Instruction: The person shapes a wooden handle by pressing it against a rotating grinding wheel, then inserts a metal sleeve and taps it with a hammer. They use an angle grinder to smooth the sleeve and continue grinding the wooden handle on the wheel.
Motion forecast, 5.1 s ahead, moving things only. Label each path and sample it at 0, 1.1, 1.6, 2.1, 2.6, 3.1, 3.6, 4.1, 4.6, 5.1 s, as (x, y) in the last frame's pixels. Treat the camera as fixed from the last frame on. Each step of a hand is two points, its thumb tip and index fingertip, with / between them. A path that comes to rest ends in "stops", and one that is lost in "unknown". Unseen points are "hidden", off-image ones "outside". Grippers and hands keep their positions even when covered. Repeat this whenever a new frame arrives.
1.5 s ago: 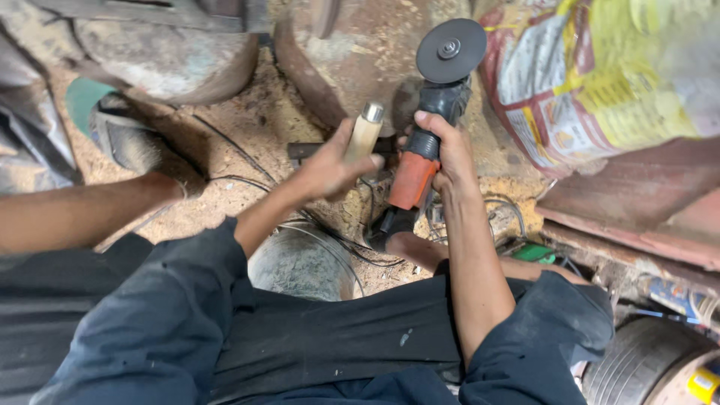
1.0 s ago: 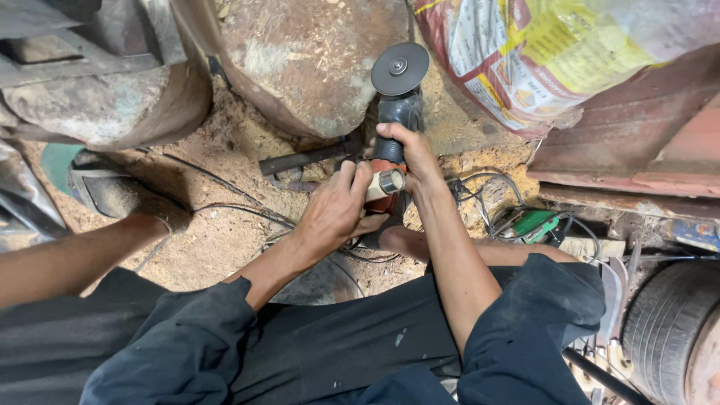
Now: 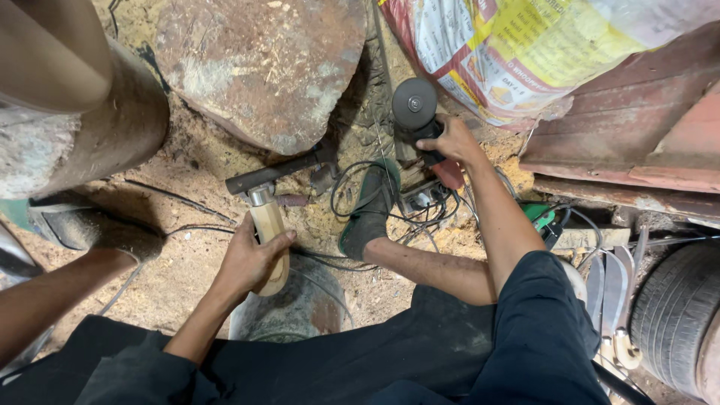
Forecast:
wooden handle with metal sleeve: (269, 234) (259, 183) (263, 208) (265, 172) (250, 118) (263, 84) (291, 73) (287, 81) (311, 71) (304, 68)
orange and black angle grinder: (430, 137) (423, 118) (430, 121) stops
claw hammer: (283, 170) (283, 170) (296, 166) (321, 182) (380, 198) (575, 167) (365, 185) (327, 163) (438, 166) (401, 168)
left hand: (292, 237)/(269, 216) (275, 189)/(264, 171) (273, 196)/(235, 174) (283, 164)/(263, 131) (286, 123)/(268, 111) (302, 98)/(292, 85) (327, 86)/(292, 42) (327, 84)/(329, 71) (341, 86)/(328, 55) (329, 76)/(307, 48)
right hand: (419, 149)/(430, 122) (429, 150)/(446, 139) (275, 170)/(299, 149) (300, 168)/(318, 151) (349, 178)/(346, 151) (428, 136)/(428, 64) (343, 151)/(352, 147) (310, 136)/(351, 111) (395, 122)/(409, 126) (399, 119)/(394, 130)

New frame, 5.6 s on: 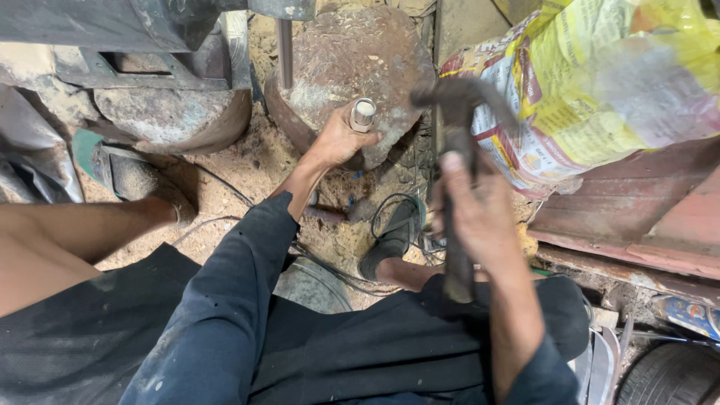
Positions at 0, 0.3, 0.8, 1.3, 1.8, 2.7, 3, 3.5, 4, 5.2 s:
wooden handle with metal sleeve: (361, 119) (363, 117) (369, 116) (366, 122) (369, 109) (361, 130) (363, 134) (361, 150) (366, 107) (361, 142)
claw hammer: (458, 169) (452, 144) (472, 126) (466, 155) (450, 168) (458, 188) (454, 190) (451, 192) (461, 142) (453, 185)
left hand: (383, 139)/(379, 109) (381, 138)/(380, 113) (387, 136)/(382, 102) (394, 120)/(380, 108) (390, 124)/(372, 84) (381, 130)/(333, 103) (385, 134)/(342, 100) (372, 132)/(369, 108) (378, 124)/(377, 96) (378, 131)/(377, 127)
right hand: (450, 156)/(442, 158) (418, 143)/(422, 155) (434, 121)/(443, 123) (455, 136)/(450, 156) (435, 155)/(433, 172) (454, 165)/(446, 183) (447, 167)/(439, 188) (439, 169)/(436, 189) (449, 140)/(447, 144) (445, 160)/(439, 175)

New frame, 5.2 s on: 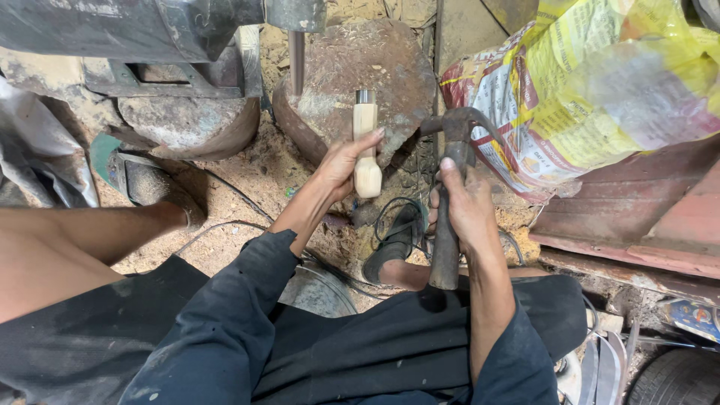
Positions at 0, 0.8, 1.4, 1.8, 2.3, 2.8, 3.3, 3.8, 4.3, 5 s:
wooden handle with metal sleeve: (364, 144) (371, 118) (370, 152) (386, 155) (394, 151) (395, 146) (393, 160) (400, 162) (399, 169) (412, 156)
claw hammer: (453, 186) (417, 166) (458, 181) (457, 186) (462, 189) (460, 194) (460, 194) (434, 221) (359, 241) (344, 241)
left hand: (381, 134)/(380, 130) (383, 137)/(382, 104) (389, 145)/(385, 134) (389, 159)/(391, 123) (411, 175)/(399, 128) (410, 156)/(383, 117) (379, 139)/(395, 126) (391, 148)/(392, 133) (402, 165)/(399, 143) (380, 178)/(359, 139)
right hand: (445, 160)/(439, 176) (402, 146)/(417, 149) (458, 154)/(448, 170) (455, 161)/(447, 176) (467, 163)/(454, 177) (463, 166)/(450, 183) (460, 167)/(447, 185) (418, 207)/(416, 208) (341, 239)/(359, 223) (428, 184)/(397, 158)

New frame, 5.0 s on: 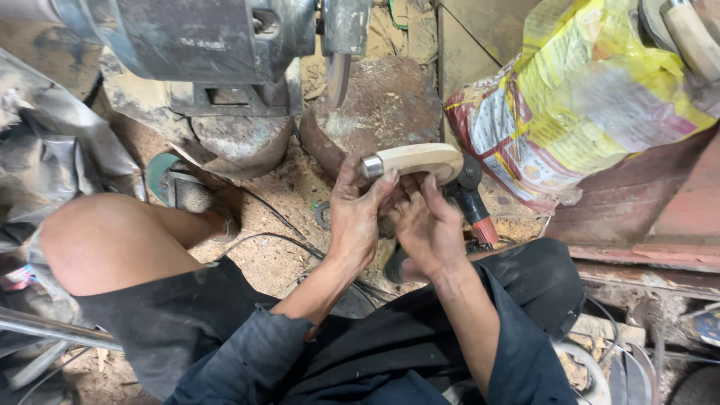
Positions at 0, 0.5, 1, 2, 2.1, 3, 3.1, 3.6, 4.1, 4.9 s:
wooden handle with metal sleeve: (414, 159) (372, 98) (343, 79) (343, 94) (343, 95) (346, 95) (345, 95) (345, 96) (344, 93) (370, 111)
left hand: (389, 176)/(371, 149) (371, 151)/(374, 154) (354, 123)/(358, 123) (350, 118)/(354, 122) (350, 118)/(353, 123) (352, 118)/(353, 125) (351, 119)/(354, 126) (349, 120)/(354, 127) (351, 138)/(355, 144) (374, 167)/(366, 164)
right hand: (429, 180)/(403, 163) (378, 115)/(373, 105) (349, 82)/(341, 77) (348, 80)/(348, 82) (347, 79)/(348, 82) (347, 82)/(344, 78) (348, 82)/(344, 77) (346, 80)/(343, 80) (344, 101)/(341, 96) (378, 122)/(363, 114)

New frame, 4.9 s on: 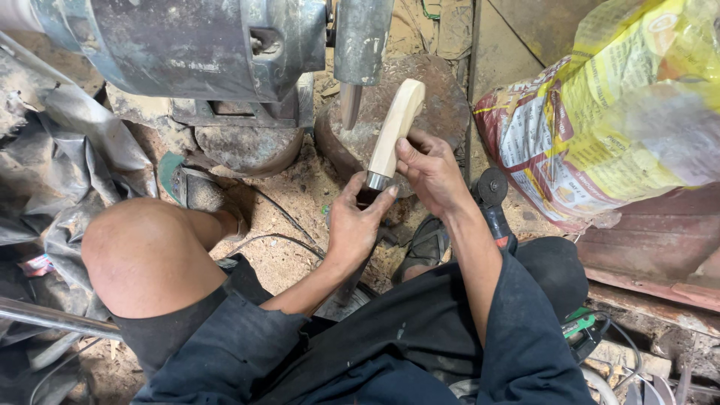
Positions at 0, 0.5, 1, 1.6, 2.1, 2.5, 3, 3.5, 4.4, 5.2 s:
wooden handle with metal sleeve: (394, 129) (384, 116) (367, 109) (362, 108) (365, 107) (364, 109) (358, 124) (383, 151) (368, 152) (368, 137)
left hand: (393, 189)/(385, 182) (392, 170)/(390, 172) (373, 146)/(376, 152) (368, 134)/(371, 142) (369, 129)/(371, 140) (369, 139)/(371, 147) (367, 175)/(374, 179) (387, 216)/(380, 201) (390, 210)/(374, 195) (388, 199)/(371, 186)
right hand: (401, 142)/(386, 130) (397, 124)/(382, 111) (376, 97)/(365, 90) (367, 86)/(359, 84) (369, 88)/(362, 84) (369, 92)/(362, 89) (363, 131)/(360, 115) (399, 154)/(402, 113) (377, 150)/(372, 95) (378, 115)/(375, 77)

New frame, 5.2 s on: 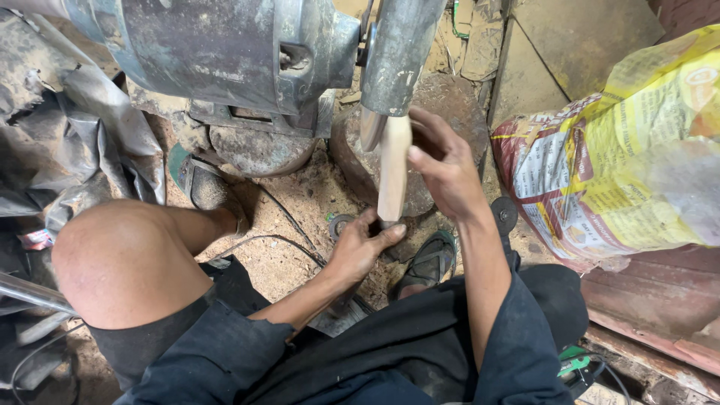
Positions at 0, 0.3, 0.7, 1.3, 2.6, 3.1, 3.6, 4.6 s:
wooden handle with metal sleeve: (394, 169) (401, 178) (389, 176) (381, 169) (387, 129) (390, 126) (385, 130) (392, 190)
left hand: (405, 232)/(388, 213) (382, 221)/(373, 197) (404, 234)/(390, 217) (397, 229)/(397, 223) (392, 157)/(395, 165) (391, 147)/(394, 158) (389, 163)/(393, 167) (394, 255)/(379, 228)
right hand: (411, 156)/(411, 113) (426, 184)/(424, 130) (400, 176)/(395, 123) (385, 141)/(385, 115) (405, 82)/(405, 66) (408, 79)/(408, 64) (403, 85)/(404, 73) (413, 180)/(408, 135)

